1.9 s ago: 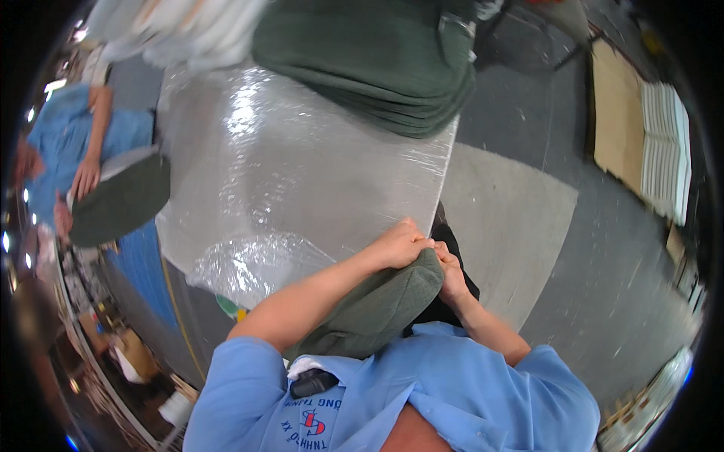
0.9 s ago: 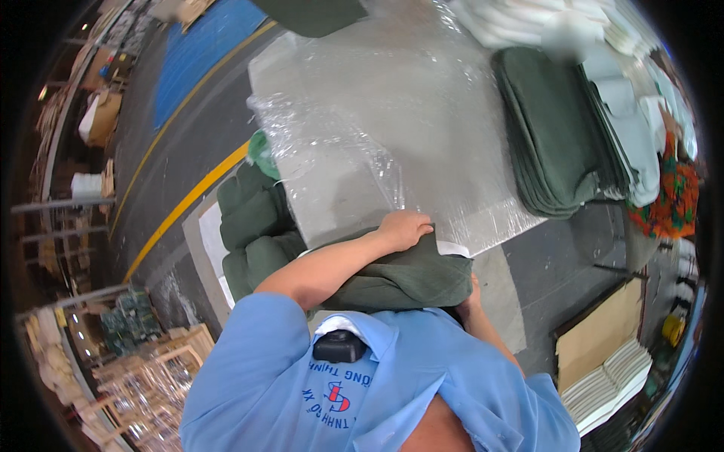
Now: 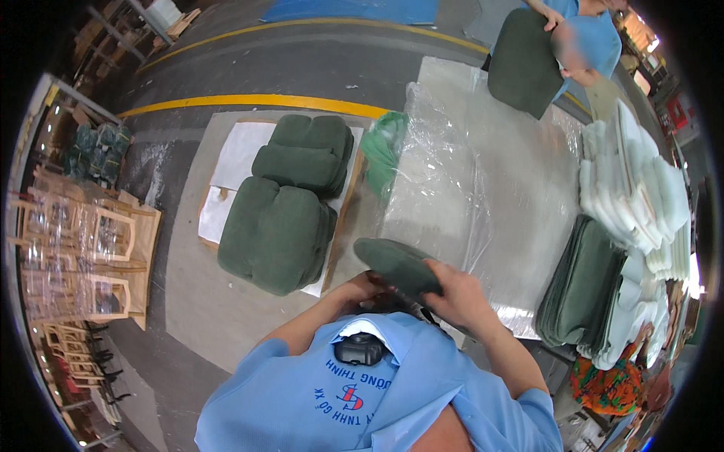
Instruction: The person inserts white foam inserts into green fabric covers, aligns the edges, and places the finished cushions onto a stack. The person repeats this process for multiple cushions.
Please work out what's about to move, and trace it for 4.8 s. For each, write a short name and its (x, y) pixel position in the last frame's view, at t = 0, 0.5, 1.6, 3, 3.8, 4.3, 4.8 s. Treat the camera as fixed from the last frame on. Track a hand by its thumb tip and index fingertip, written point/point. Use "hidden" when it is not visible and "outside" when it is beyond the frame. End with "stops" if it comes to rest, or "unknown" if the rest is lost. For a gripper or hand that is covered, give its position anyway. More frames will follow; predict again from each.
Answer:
green fabric cushion with foam insert: (400, 267) (533, 245) (409, 291) (413, 309) (412, 308) (419, 313) (443, 294)
left hand: (392, 288)/(395, 282) (502, 217)/(498, 205) (451, 303)/(439, 295) (448, 318)/(441, 309) (453, 317)/(447, 309) (457, 320)/(450, 312) (466, 307)/(460, 307)
right hand: (426, 298)/(430, 263) (561, 268)/(568, 251) (457, 360)/(451, 356) (460, 321)/(457, 321) (438, 338)/(444, 329) (442, 348)/(444, 341) (445, 328)/(441, 326)

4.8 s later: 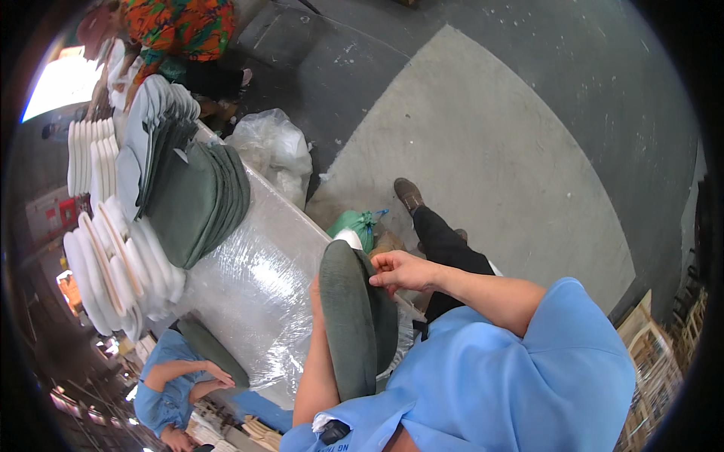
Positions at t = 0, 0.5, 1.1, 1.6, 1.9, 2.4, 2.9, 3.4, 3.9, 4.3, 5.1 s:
green fabric cushion with foam insert: (355, 322) (356, 317) (394, 305) (401, 300) (397, 298) (386, 305) (386, 303) (360, 305) (364, 303) (382, 300) (402, 299)
left hand: (335, 267)/(343, 267) (335, 268)/(339, 264) (354, 264)/(353, 269) (354, 252)/(355, 259) (356, 244)/(357, 252) (357, 272)/(364, 280) (351, 256)/(352, 262) (337, 252)/(342, 257) (340, 251)/(345, 255) (353, 256)/(352, 253) (368, 227)/(363, 237)
right hand: (368, 278)/(373, 277) (370, 267)/(373, 271) (380, 224)/(371, 241) (398, 220)/(380, 250) (402, 223)/(385, 253) (396, 225)/(381, 249) (388, 233)/(377, 251) (374, 238)/(373, 253) (374, 237)/(375, 248) (360, 221)/(361, 220) (375, 220)/(386, 223)

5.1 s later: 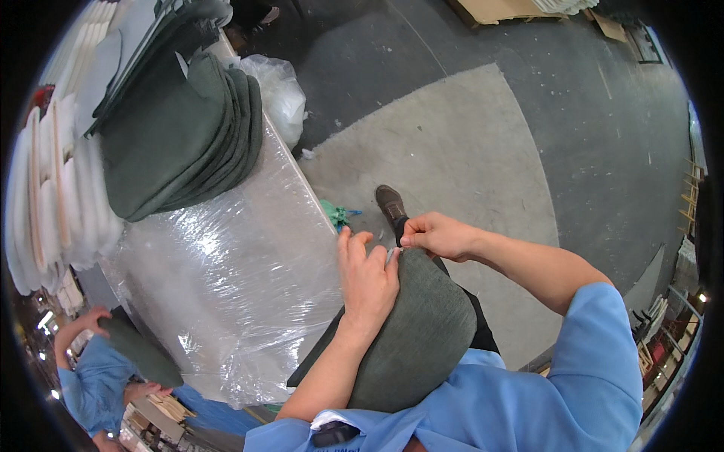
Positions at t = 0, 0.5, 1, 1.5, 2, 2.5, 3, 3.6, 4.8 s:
green fabric cushion with foam insert: (412, 337) (411, 334) (415, 334) (411, 342) (401, 338) (409, 333) (360, 340) (259, 388) (368, 366)
left hand: (396, 250)/(383, 258) (390, 251)/(382, 255) (387, 257)/(382, 264) (428, 244)/(432, 250) (415, 236)/(421, 242) (388, 229)/(392, 213) (281, 424)/(277, 413) (269, 416)/(228, 384) (418, 278)/(408, 279)
right hand: (398, 242)/(409, 249) (394, 250)/(394, 259) (391, 259)/(394, 268) (388, 258)/(386, 269) (502, 253)/(466, 289) (452, 212)/(426, 251) (419, 269)/(406, 236) (390, 337)/(381, 305) (405, 305)/(399, 308)

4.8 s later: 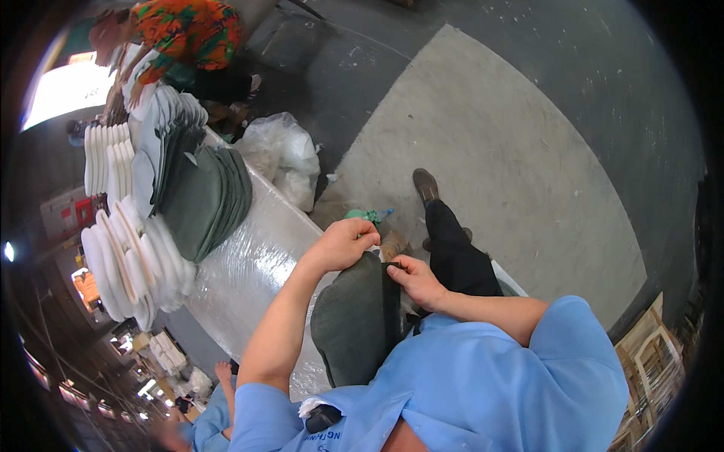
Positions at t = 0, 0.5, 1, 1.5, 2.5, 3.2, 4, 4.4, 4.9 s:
green fabric cushion with foam insert: (358, 322) (361, 321) (365, 318) (399, 301) (418, 302) (418, 307) (411, 311) (405, 297) (393, 311)
left hand: (374, 237)/(372, 241) (383, 244)/(370, 245) (390, 250)/(380, 253) (402, 233)/(396, 241) (401, 225)/(399, 235) (391, 239)/(390, 247) (395, 242)/(393, 234) (377, 233)/(376, 226) (365, 316)/(359, 317)
right hand: (388, 267)/(385, 271) (395, 258)/(392, 263) (391, 254)/(387, 262) (411, 237)/(408, 245) (404, 217)/(394, 233) (397, 250)/(399, 253) (390, 247)/(395, 242) (399, 218)/(399, 221) (365, 212)/(370, 235)

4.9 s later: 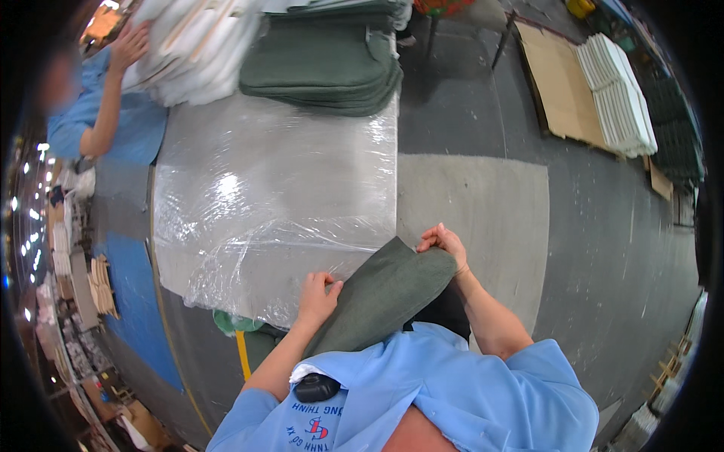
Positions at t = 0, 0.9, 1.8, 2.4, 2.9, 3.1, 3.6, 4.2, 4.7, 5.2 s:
green fabric cushion with foam insert: (379, 301) (355, 283) (358, 291) (365, 292) (343, 307) (348, 308) (319, 312) (272, 231) (359, 279) (358, 297)
left hand: (344, 284)/(334, 279) (325, 290)/(320, 293) (309, 288)/(309, 295) (307, 297)/(305, 304) (299, 363)/(321, 353) (294, 358)/(319, 349) (279, 346)/(285, 331) (251, 259)/(263, 249) (337, 291)/(327, 291) (329, 288)/(330, 288)
right hand: (442, 221)/(424, 237) (352, 228)/(368, 223) (345, 215)/(360, 213) (351, 220)/(360, 213) (374, 222)/(381, 250) (369, 216)/(378, 243) (341, 320)/(310, 296) (298, 254)/(295, 211) (390, 317)/(397, 309) (342, 254)/(344, 246)

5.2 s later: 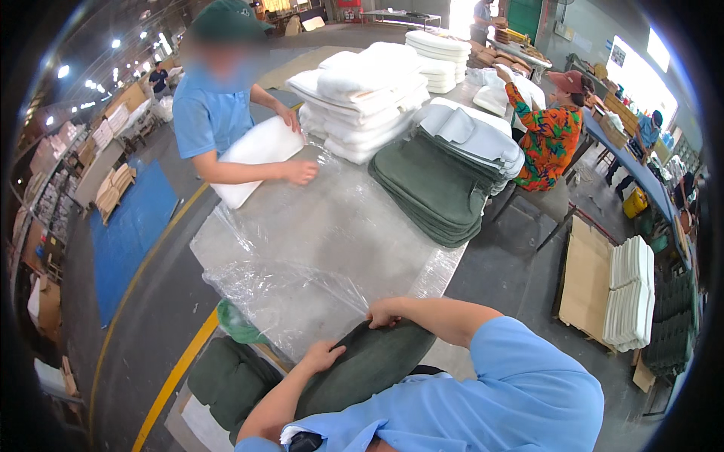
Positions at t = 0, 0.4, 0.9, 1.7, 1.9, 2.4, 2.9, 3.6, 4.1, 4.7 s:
green fabric cushion with foam insert: (360, 368) (375, 370) (371, 370) (370, 371) (374, 373) (372, 370) (383, 377) (370, 365) (357, 353) (355, 342)
left hand: (346, 348)/(342, 350) (336, 344)/(329, 352) (331, 341)/(323, 344) (333, 386)/(330, 374) (313, 378)/(312, 368) (318, 394)/(295, 392) (318, 385)/(308, 396) (277, 390)/(294, 387) (272, 379)/(287, 371) (274, 374)/(276, 364)
right hand: (369, 330)/(371, 327) (369, 319)/(373, 319) (364, 312)/(365, 306) (392, 346)/(389, 337) (389, 328)/(386, 324) (411, 332)/(426, 328) (405, 324)/(429, 322) (423, 285)/(418, 303) (430, 280)/(410, 298) (438, 273)/(414, 279)

